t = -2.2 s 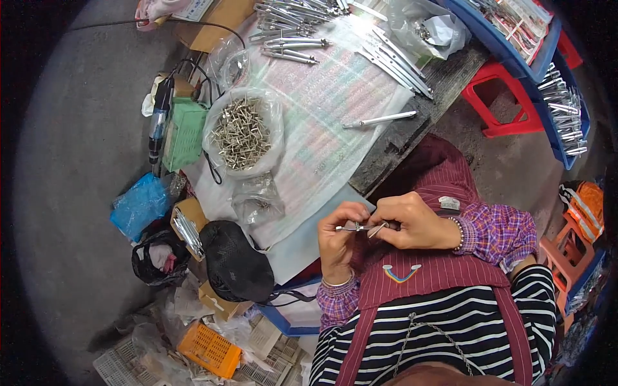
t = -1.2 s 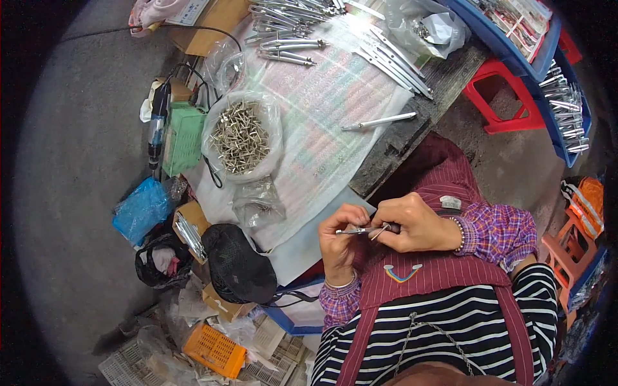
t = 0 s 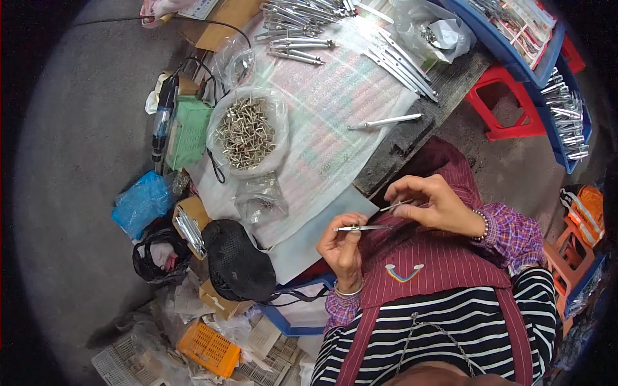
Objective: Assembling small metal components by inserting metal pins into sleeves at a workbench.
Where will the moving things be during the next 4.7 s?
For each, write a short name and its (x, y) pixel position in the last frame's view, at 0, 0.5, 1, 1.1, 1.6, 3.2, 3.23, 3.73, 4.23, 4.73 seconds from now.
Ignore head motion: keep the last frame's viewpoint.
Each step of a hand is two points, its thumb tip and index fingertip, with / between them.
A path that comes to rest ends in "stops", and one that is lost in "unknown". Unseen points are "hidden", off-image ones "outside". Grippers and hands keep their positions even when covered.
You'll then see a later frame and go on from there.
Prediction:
silver metal compass leg: (361, 228) (363, 230) (363, 235) (363, 235) (364, 235) (368, 213) (367, 214) (355, 222) (335, 221) (362, 207)
threaded metal pin with thumbwheel: (397, 205) (390, 224) (381, 230) (381, 231) (381, 233) (376, 218) (374, 219) (364, 219) (351, 229) (378, 212)
silver metal compass leg: (385, 122) (385, 122) (385, 122) (385, 122) (385, 122) (385, 122) (385, 122) (385, 122) (375, 139) (396, 193)
left hand: (358, 228)/(354, 221) (366, 228)/(362, 224) (371, 230)/(366, 226) (371, 230)/(367, 226) (372, 229)/(367, 226) (367, 221)/(367, 212) (367, 221)/(365, 211) (352, 221)/(350, 210) (346, 215)/(349, 213) (378, 199)/(378, 194)
right hand: (398, 212)/(391, 201) (391, 240)/(384, 223) (390, 246)/(383, 230) (391, 246)/(384, 230) (392, 244)/(384, 233) (387, 226)/(380, 218) (386, 227)/(380, 219) (386, 185)/(379, 168) (381, 142)/(367, 133) (398, 183)/(385, 186)

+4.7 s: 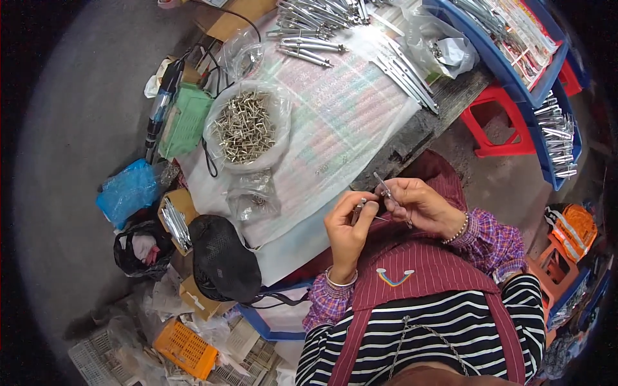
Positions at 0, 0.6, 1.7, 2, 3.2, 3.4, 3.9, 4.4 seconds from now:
silver metal compass leg: (357, 210) (361, 210) (361, 216) (363, 219) (373, 205) (375, 206) (365, 199) (370, 203)
threaded metal pin with thumbwheel: (373, 216) (375, 203) (379, 204) (380, 207) (382, 204) (383, 207) (375, 203) (376, 207)
silver metal compass leg: (392, 198) (389, 205) (394, 203) (395, 204) (392, 195) (389, 199) (378, 197) (380, 201)
right hand: (394, 188)/(381, 191) (391, 195)/(383, 200) (393, 195)/(386, 196) (396, 197)/(387, 193) (389, 205)/(386, 194) stops

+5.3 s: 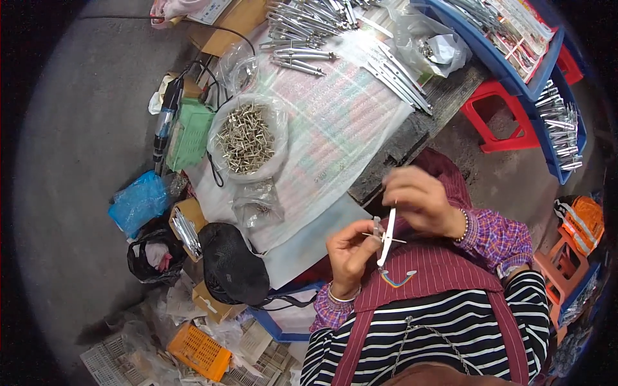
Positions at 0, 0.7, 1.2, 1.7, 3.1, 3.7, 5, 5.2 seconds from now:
silver metal compass leg: (377, 230) (361, 214) (364, 227) (366, 225) (368, 225) (359, 212) stops
threaded metal pin with thumbwheel: (383, 237) (366, 217) (372, 231) (371, 226) (373, 223) (363, 218) (364, 212) (364, 212)
silver metal compass leg: (388, 234) (371, 219) (372, 241) (379, 222) (392, 205) (369, 212) stops
left hand: (373, 236)/(377, 227) (360, 220)/(357, 213) (364, 230)/(364, 220) (366, 230)/(363, 223) (367, 224)/(364, 219) (359, 219)/(355, 212) (357, 216)/(353, 207) (359, 213)/(356, 207)
right hand: (394, 204)/(390, 194) (379, 234)/(370, 215) (386, 231)/(381, 222) (376, 209)/(370, 162) (382, 203)/(373, 162) (381, 227)/(373, 214) (377, 235)/(371, 225) (379, 233)/(374, 224)

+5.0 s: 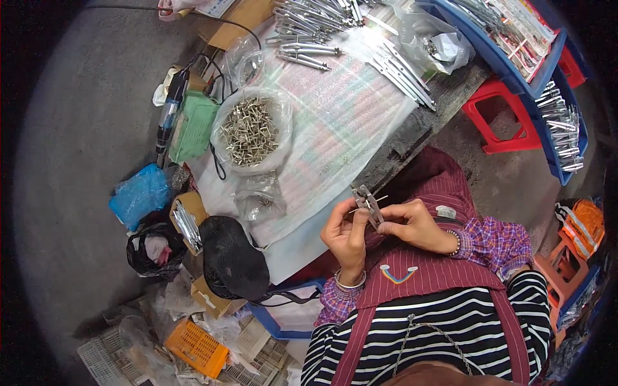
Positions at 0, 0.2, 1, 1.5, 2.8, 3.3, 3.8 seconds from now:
silver metal compass leg: (362, 204) (361, 204) (362, 209) (377, 238) (359, 204) stops
threaded metal pin with thumbwheel: (368, 205) (368, 205) (366, 206) (383, 238) (364, 202) stops
silver metal compass leg: (373, 206) (373, 206) (371, 206) (388, 229) (368, 201) stops
left hand: (361, 208)/(356, 199) (362, 205)/(359, 200) (367, 209)/(362, 199) (374, 238)/(378, 228) (357, 207)/(353, 200) (367, 204)/(363, 198) (369, 201)/(366, 196)
right hand: (380, 228)/(374, 218) (382, 226)/(377, 217) (384, 226)/(377, 216) (397, 203)/(382, 185) (378, 226)/(370, 218) (380, 223)/(373, 216) (382, 221)/(377, 215)

